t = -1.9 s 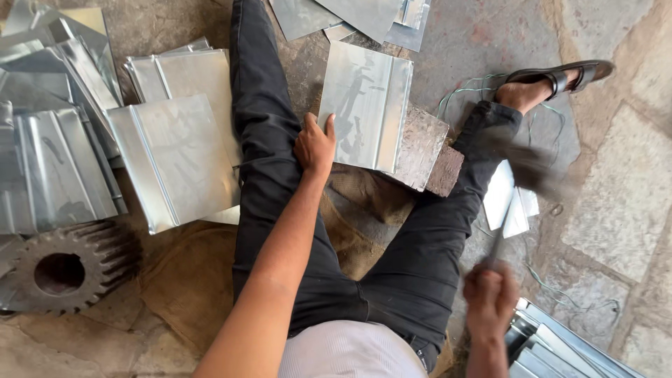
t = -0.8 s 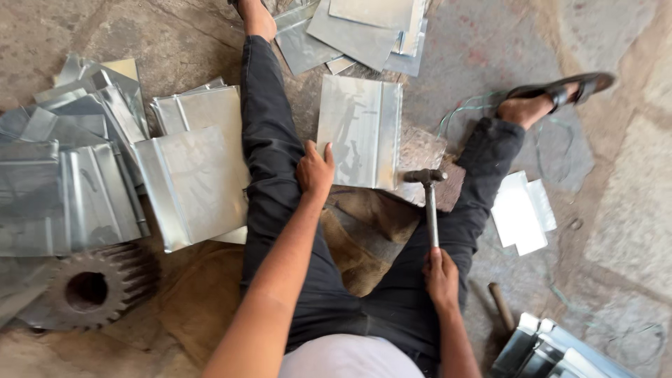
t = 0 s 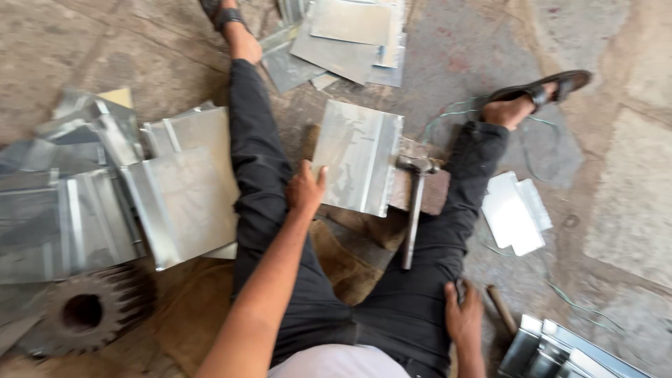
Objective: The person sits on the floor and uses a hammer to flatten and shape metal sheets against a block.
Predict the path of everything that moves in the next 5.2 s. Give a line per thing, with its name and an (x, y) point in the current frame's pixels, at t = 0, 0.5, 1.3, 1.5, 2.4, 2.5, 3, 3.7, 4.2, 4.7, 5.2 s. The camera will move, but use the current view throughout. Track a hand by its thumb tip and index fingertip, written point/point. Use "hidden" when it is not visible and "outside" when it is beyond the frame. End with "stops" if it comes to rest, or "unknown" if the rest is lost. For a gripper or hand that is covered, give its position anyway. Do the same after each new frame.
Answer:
galvanized metal sheet with folded seam: (357, 158) (354, 159) (381, 186) (365, 192) (356, 185) (359, 178) (355, 155) (364, 140) (369, 139) (370, 136) (373, 142)
steel ball-peen hammer: (416, 202) (416, 202) (416, 202) (416, 202) (416, 202) (416, 202) (422, 199) (422, 212) (417, 220) (400, 215) (426, 199)
left hand: (326, 168)/(310, 166) (334, 178)/(321, 178) (341, 185)/(366, 186) (317, 186)/(342, 176) (328, 212)/(325, 215) (338, 222)/(335, 221) (339, 188)/(322, 194) (349, 153)/(322, 172) (361, 150)/(323, 163) stops
right hand: (452, 283)/(465, 275) (452, 291)/(460, 287) (456, 274)/(466, 266) (451, 249)/(459, 235) (406, 225)/(428, 212) (410, 224)/(425, 213) (413, 223)/(415, 220) (410, 230)/(408, 240) (415, 221)/(422, 205) (407, 216)/(413, 201) (419, 203)/(424, 188)

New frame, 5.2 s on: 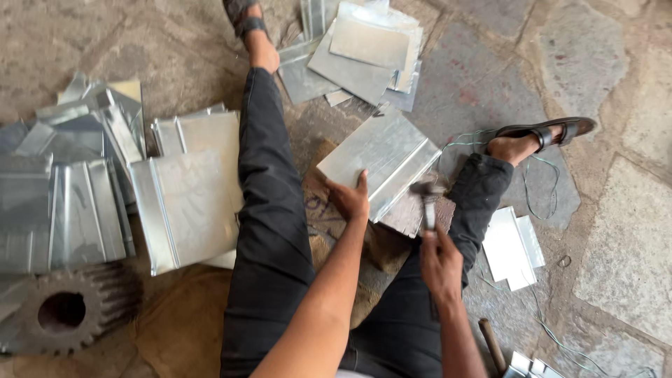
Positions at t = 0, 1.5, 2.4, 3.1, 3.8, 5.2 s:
galvanized metal sheet with folded seam: (379, 163) (381, 157) (378, 159) (365, 173) (369, 174) (368, 181)
steel ball-peen hammer: (430, 227) (446, 216) (413, 237) (456, 250) (448, 235) (464, 220)
left hand: (367, 166)/(325, 173) (367, 165)/(326, 170) (364, 168)/(326, 172) (348, 183)/(310, 185) stops
right hand: (425, 230)/(430, 215) (437, 223)/(445, 209) (417, 238)/(425, 225) (446, 247)/(457, 230) (442, 237)/(455, 219) (455, 219)/(462, 205)

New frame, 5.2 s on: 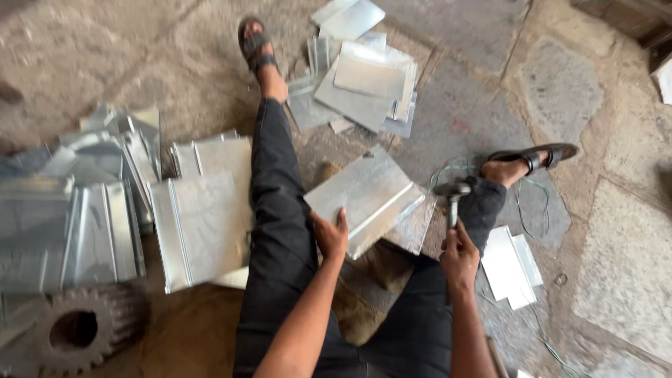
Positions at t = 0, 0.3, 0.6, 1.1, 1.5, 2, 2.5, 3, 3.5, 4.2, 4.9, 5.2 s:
galvanized metal sheet with folded seam: (363, 202) (362, 202) (362, 203) (361, 201) (391, 186) (390, 187) (383, 178) (388, 178) stops
steel ball-peen hammer: (453, 225) (441, 230) (427, 236) (432, 268) (434, 267) (432, 276) (427, 271) (583, 340) (584, 269) (587, 250) (597, 255) (435, 239)
left hand: (343, 209)/(308, 208) (341, 207)/(308, 206) (341, 208)/(308, 208) (337, 209)/(315, 209) (367, 212)/(325, 194) (382, 185)/(371, 165) (376, 182)/(367, 165) (375, 181)/(369, 162) (373, 179)/(368, 159) (374, 179)/(369, 162) stops
right hand: (445, 233)/(451, 221) (437, 236)/(441, 225) (429, 242)/(434, 230) (433, 272)/(438, 261) (435, 276)/(440, 264) (438, 287)/(430, 291) (432, 281)/(422, 295) (528, 302)/(519, 283) (553, 292)/(528, 283) (561, 268)/(538, 264) (569, 266)/(539, 257) (435, 255)/(433, 256)

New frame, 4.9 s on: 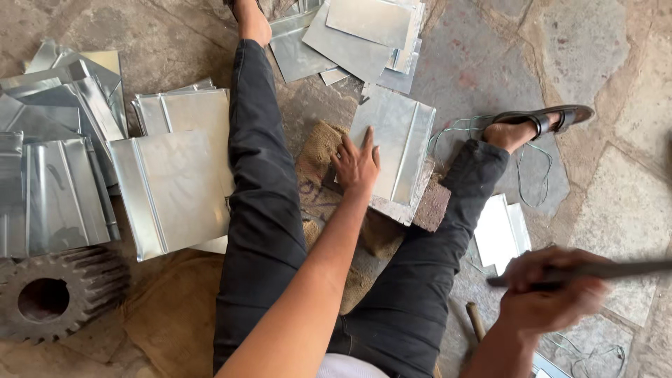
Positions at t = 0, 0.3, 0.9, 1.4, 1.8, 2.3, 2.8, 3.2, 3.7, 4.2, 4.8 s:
steel ball-peen hammer: (614, 270) (432, 219) (477, 252) (575, 279) (449, 218) (420, 235) (416, 227) (607, 257) (438, 207) (422, 218) (437, 233)
right hand: (580, 278)/(547, 260) (430, 237)/(427, 236) (455, 252)/(444, 251) (513, 291)/(487, 274) (447, 251)/(436, 256) (428, 248)/(422, 259) (425, 243)/(419, 249) (565, 278)/(566, 262) (439, 232)/(433, 241) (433, 235)/(425, 238) (442, 251)/(426, 255)

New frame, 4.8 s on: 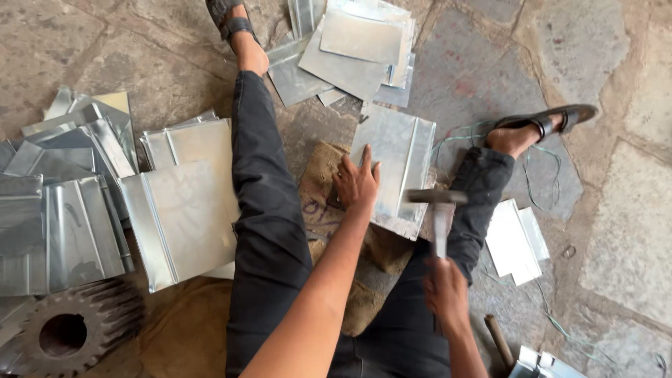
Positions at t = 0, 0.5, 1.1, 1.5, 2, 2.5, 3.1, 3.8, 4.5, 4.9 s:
galvanized metal sheet with folded seam: (388, 162) (393, 157) (390, 178) (378, 197) (370, 190) (369, 188) (374, 186) (374, 182) (372, 187) (368, 183)
steel ball-peen hammer: (440, 237) (431, 244) (452, 270) (448, 273) (449, 274) (447, 271) (449, 266) (466, 235) (638, 371) (471, 270)
left hand: (377, 161)/(365, 142) (377, 160)/(366, 141) (367, 188)/(362, 167) (362, 196)/(334, 168) (366, 170)/(350, 147) (392, 164)/(370, 137) (395, 181)/(381, 153) (389, 178)/(379, 152) (366, 223)/(387, 194) (363, 212)/(383, 192)
right hand: (446, 255)/(431, 260) (438, 267)/(429, 270) (455, 285)/(437, 286) (452, 287)/(434, 290) (454, 284)/(434, 289) (443, 282)/(431, 291) (440, 282)/(433, 284) (455, 257)/(455, 258) (661, 373)/(640, 339) (474, 278)/(464, 270)

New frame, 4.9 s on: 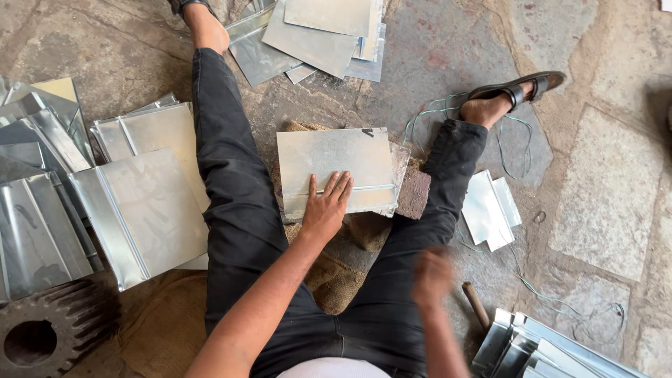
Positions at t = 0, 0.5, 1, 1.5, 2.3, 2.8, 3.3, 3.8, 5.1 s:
steel ball-peen hammer: (438, 253) (591, 306) (573, 233) (428, 223) (517, 215) (412, 223) (409, 227) (563, 282) (419, 220)
right hand: (441, 260)/(431, 254) (549, 308)/(525, 278) (537, 269)/(514, 259) (434, 243)/(423, 257) (493, 258)/(474, 256) (417, 246)/(411, 260) (414, 242)/(406, 258) (510, 282)/(478, 258) (424, 243)/(421, 259)

